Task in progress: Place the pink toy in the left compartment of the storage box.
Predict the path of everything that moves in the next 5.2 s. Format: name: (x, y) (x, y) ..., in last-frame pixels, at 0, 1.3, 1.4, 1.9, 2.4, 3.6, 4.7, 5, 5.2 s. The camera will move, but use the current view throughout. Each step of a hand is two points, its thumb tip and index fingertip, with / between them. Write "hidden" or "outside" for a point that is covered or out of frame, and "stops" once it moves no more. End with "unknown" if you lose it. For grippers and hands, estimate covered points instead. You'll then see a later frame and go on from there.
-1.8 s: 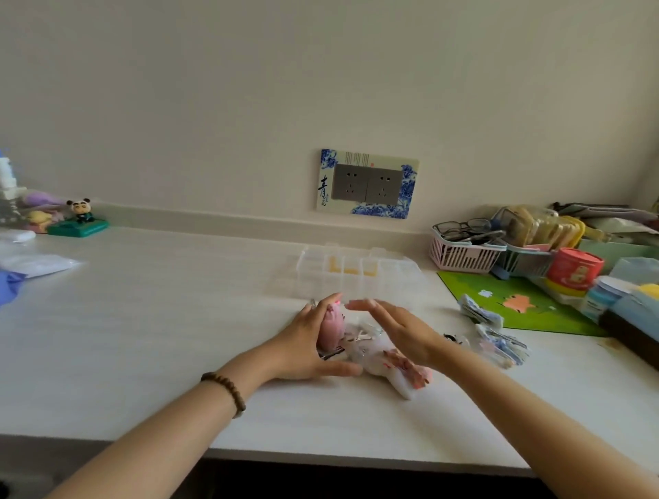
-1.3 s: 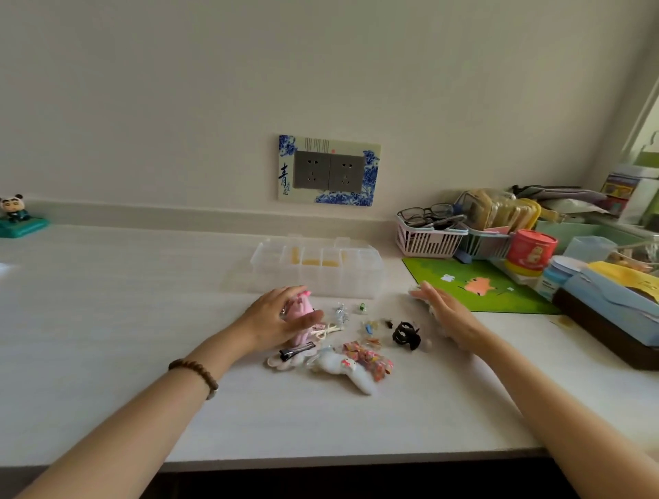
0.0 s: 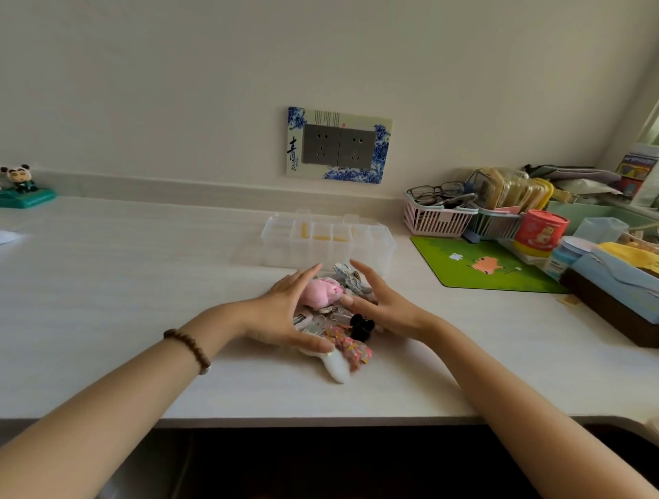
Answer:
white fluffy hair clip: (332, 361) (314, 364) stops
pink floral bow clip: (349, 347) (341, 358) stops
bunny-ear clip with black clasp: (303, 321) (284, 329) stops
blue-grey fabric hair clip: (348, 276) (339, 281) (339, 281) (345, 279) (392, 229) (390, 261) stops
blue and beige knitted hair clip: (359, 296) (373, 319) (373, 319) (373, 319) (373, 319) (373, 324) (393, 232) (388, 243) (389, 246)
left hand: (330, 349)/(321, 261) (315, 252)/(322, 237) (326, 259)/(334, 246) (334, 270)/(346, 268) (323, 251)/(329, 236) (365, 309)/(358, 304) (356, 256)/(354, 240) stops
right hand: (336, 300)/(345, 262) (348, 259)/(352, 281) (345, 263)/(365, 294) (344, 276)/(350, 277) (392, 222)/(394, 220) (374, 230)/(367, 235) (396, 215)/(401, 211) (383, 223)/(387, 225) (389, 222)/(389, 249)

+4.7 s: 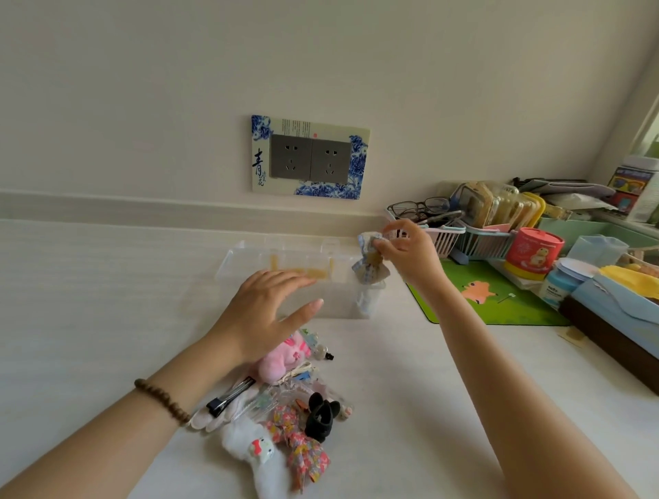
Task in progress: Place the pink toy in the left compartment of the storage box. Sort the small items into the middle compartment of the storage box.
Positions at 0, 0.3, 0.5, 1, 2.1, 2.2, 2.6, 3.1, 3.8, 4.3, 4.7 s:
pink plush toy: (284, 358) (284, 358) (284, 358) (282, 352) (240, 246) (242, 256) (240, 283) (240, 275) stops
blue and beige knitted hair clip: (371, 259) (365, 272) (365, 277) stops
translucent pastel hair clip: (311, 342) (311, 342) (311, 342) (311, 342) (311, 342) (311, 342) (311, 342) (311, 342) (311, 344) (331, 281) (345, 266)
left hand: (319, 300)/(322, 275) (317, 303)/(322, 274) (317, 302)/(323, 275) (300, 356)/(306, 321) (235, 289)/(227, 237) (234, 292)/(226, 244) (236, 296)/(233, 254) (273, 307)/(281, 291) (293, 346)/(298, 335) (319, 301)/(321, 282) (306, 329)/(303, 313)
right hand: (373, 240)/(379, 235) (359, 249)/(364, 252) (364, 252)/(367, 279) (337, 260)/(328, 275) (240, 233)/(247, 224) (238, 241)/(244, 233) (240, 260)/(244, 262) (306, 276)/(299, 277) (312, 326)/(311, 328) (343, 282)/(350, 268) (346, 252)/(349, 251)

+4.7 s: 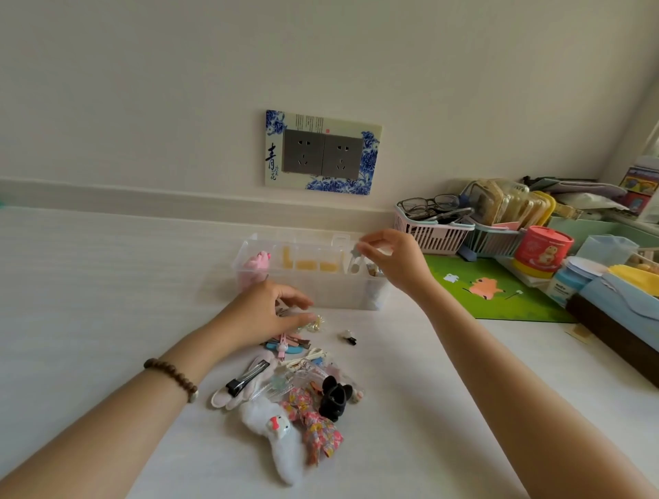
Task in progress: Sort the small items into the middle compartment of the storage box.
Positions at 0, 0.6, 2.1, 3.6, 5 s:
tiny black claw clip: (349, 340) (349, 340) (349, 340) (338, 266) hidden
small pink bunny hair clip: (282, 347) (282, 347) (282, 347) (282, 347) (280, 328)
left hand: (319, 317)/(316, 303) (321, 300)/(318, 295) (294, 296)/(292, 255) (291, 290)/(292, 259) (298, 336)/(293, 319)
right hand: (358, 245)/(360, 244) (319, 304)/(316, 284) (317, 325)/(316, 313) (332, 259)/(339, 253) (318, 311)/(320, 311)

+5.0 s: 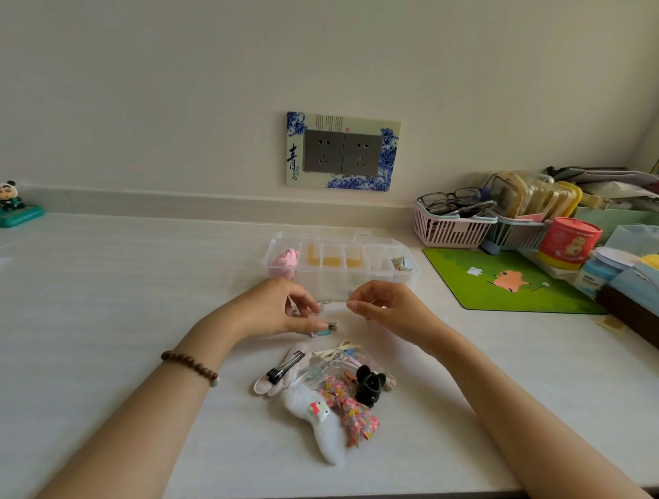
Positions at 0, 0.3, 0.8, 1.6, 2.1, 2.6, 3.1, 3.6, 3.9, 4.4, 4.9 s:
small pink bunny hair clip: (312, 321) (326, 304) (357, 270) hidden hidden hidden hidden hidden hidden hidden hidden
peach hair clip: (325, 326) (325, 326) (325, 326) (318, 323) (334, 300) (384, 250) hidden hidden hidden hidden hidden
turquoise hair clip: (321, 333) (321, 333) (321, 333) (321, 333) (321, 333) (321, 333) (321, 327) (335, 297) (395, 232) hidden hidden
left hand: (329, 329)/(323, 312) (333, 314)/(329, 305) (340, 287)/(349, 278) (315, 333)/(316, 321) (332, 304)/(328, 303) (319, 302)/(314, 298) (315, 330)/(316, 321) (327, 306)/(321, 299) (328, 289)/(330, 279) (311, 302)/(309, 290) (301, 324)/(300, 313)
right hand: (347, 304)/(349, 304) (349, 299)/(349, 299) (379, 266)/(374, 264) (349, 285)/(342, 283) (346, 304)/(342, 299) (389, 232)/(390, 236) (345, 268)/(338, 267) (339, 297)/(336, 292) (401, 228)/(409, 225) (380, 239)/(379, 234) (328, 295)/(325, 295)

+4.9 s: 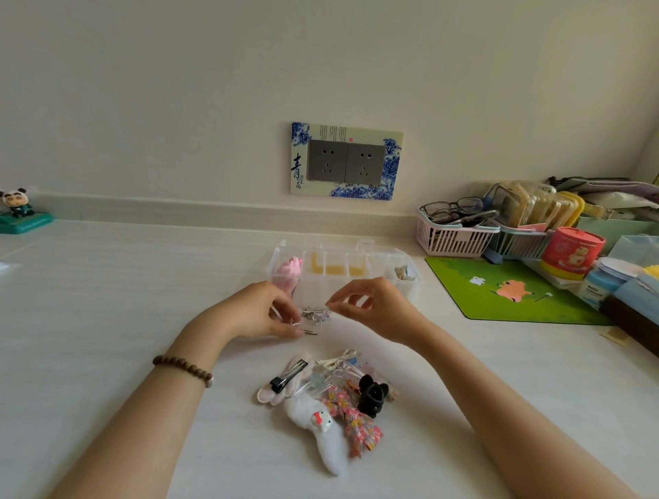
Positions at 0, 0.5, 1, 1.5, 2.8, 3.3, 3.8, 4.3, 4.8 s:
silver metal hair clip: (304, 330) (328, 299) (386, 265) hidden hidden hidden hidden hidden hidden
silver metal hair clip: (311, 314) (311, 314) (311, 314) (323, 327) (388, 257) hidden hidden hidden hidden
tiny lilac claw clip: (322, 316) (322, 316) (322, 316) (322, 316) (322, 316) (345, 336) (349, 280) hidden hidden
translucent pink hair clip: (362, 369) (362, 369) (362, 369) (362, 369) (362, 369) (362, 369) (362, 369) (362, 369) (345, 367)
left hand: (304, 333)/(303, 322) (326, 300)/(322, 295) (320, 304)/(322, 296) (324, 327)/(329, 311) (338, 307)/(338, 289) (344, 342)/(341, 331) (339, 303)/(334, 284) (330, 298)/(323, 267) (327, 293)/(322, 273)
right hand: (331, 304)/(328, 304) (336, 299)/(332, 296) (385, 249)/(388, 241) (357, 287)/(351, 281) (392, 238)/(390, 234) (347, 305)/(344, 303) (349, 277)/(351, 276) (345, 300)/(343, 296) (335, 372)/(340, 360)

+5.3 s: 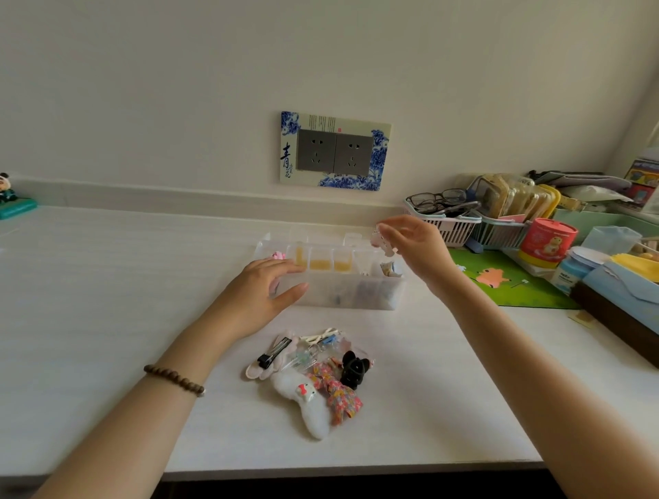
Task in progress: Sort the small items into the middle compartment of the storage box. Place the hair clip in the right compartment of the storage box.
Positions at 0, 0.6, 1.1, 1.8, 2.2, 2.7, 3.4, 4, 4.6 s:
black mouse-ear claw clip: (353, 369) (353, 369) (350, 307) (348, 262) (348, 283) stops
slim pale pink hair clip: (369, 362) (369, 362) (369, 362) (369, 362) (369, 362) (358, 356) (365, 274) hidden hidden
cream hair clip: (320, 336) (320, 336) (320, 336) (320, 336) (320, 336) (320, 336) (320, 336) (329, 319) (375, 264)
left hand: (306, 284)/(306, 265) (346, 319)/(344, 286) (357, 325)/(359, 301) (354, 265)/(352, 253) (347, 285)/(336, 260) (331, 312)/(326, 262) (326, 306)/(326, 271) (326, 328)/(317, 324) (320, 300)/(322, 292)
right hand: (381, 226)/(376, 224) (362, 310)/(356, 307) (368, 271)/(364, 271) (358, 285)/(356, 262) (360, 284)/(358, 262) (337, 349)/(328, 332) (371, 243)/(378, 242) (337, 316)/(331, 310) (372, 246)/(370, 244)

